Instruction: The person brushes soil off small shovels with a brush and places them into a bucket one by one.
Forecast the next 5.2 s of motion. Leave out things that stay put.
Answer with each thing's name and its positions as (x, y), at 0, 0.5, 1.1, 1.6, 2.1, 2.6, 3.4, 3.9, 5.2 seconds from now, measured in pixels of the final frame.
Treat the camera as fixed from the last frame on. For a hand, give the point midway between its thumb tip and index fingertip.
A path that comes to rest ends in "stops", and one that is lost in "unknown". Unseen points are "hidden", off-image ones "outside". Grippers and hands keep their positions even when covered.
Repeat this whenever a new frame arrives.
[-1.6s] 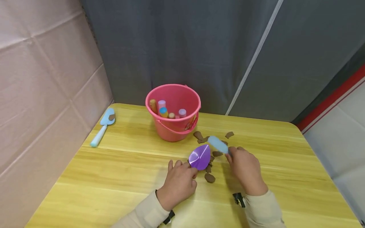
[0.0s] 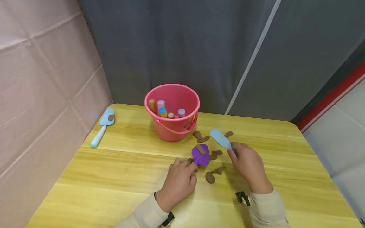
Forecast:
light blue brush: (223, 141) (219, 142) (210, 151) (213, 148) (209, 153) (211, 149) (211, 147) (210, 154) hidden
right hand: (229, 149) (224, 153) (218, 155) (219, 154) (220, 153) (222, 154) (219, 154) (219, 157) unknown

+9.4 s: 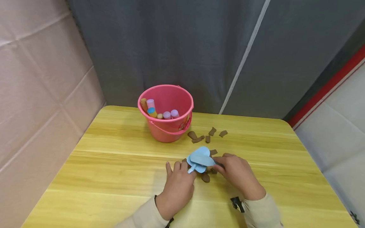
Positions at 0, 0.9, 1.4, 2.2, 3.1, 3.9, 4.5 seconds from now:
light blue brush: (206, 161) (211, 147) (211, 147) (204, 156) (203, 162) (206, 150) (208, 149)

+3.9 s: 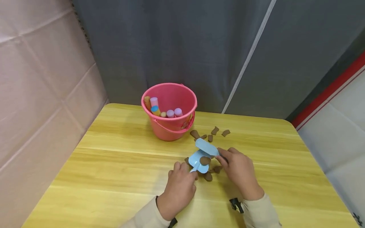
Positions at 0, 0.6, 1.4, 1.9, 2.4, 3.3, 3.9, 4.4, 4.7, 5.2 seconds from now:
light blue brush: (209, 149) (211, 148) (206, 155) (209, 161) (204, 163) (207, 157) (218, 142) (226, 141) (208, 151) (218, 145)
light blue toy shovel: (198, 163) (199, 164) (198, 163) (196, 158) (198, 156) (195, 158) (194, 158) (191, 156) (197, 159) (199, 160)
left hand: (193, 184) (193, 185) (192, 184) (192, 182) (193, 182) (190, 179) (189, 179) (191, 173) (195, 177) (196, 182)
right hand: (217, 157) (218, 156) (215, 159) (218, 162) (215, 164) (217, 163) (225, 156) (232, 152) (215, 158) (223, 156)

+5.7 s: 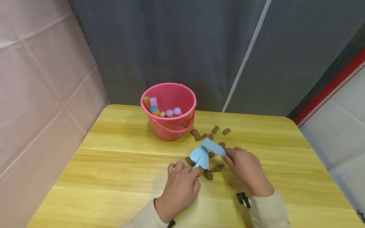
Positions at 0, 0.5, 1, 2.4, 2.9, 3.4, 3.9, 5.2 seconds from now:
light blue brush: (216, 148) (218, 145) (216, 147) (220, 144) (214, 148) (208, 155) (209, 153) (258, 158)
light blue toy shovel: (198, 160) (199, 159) (199, 158) (200, 157) (199, 158) (199, 159) (199, 158) (181, 108)
left hand: (196, 181) (195, 182) (195, 181) (195, 181) (194, 181) (195, 180) (194, 178) (185, 110)
right hand: (223, 159) (223, 157) (222, 158) (224, 157) (221, 158) (218, 159) (218, 158) (265, 165)

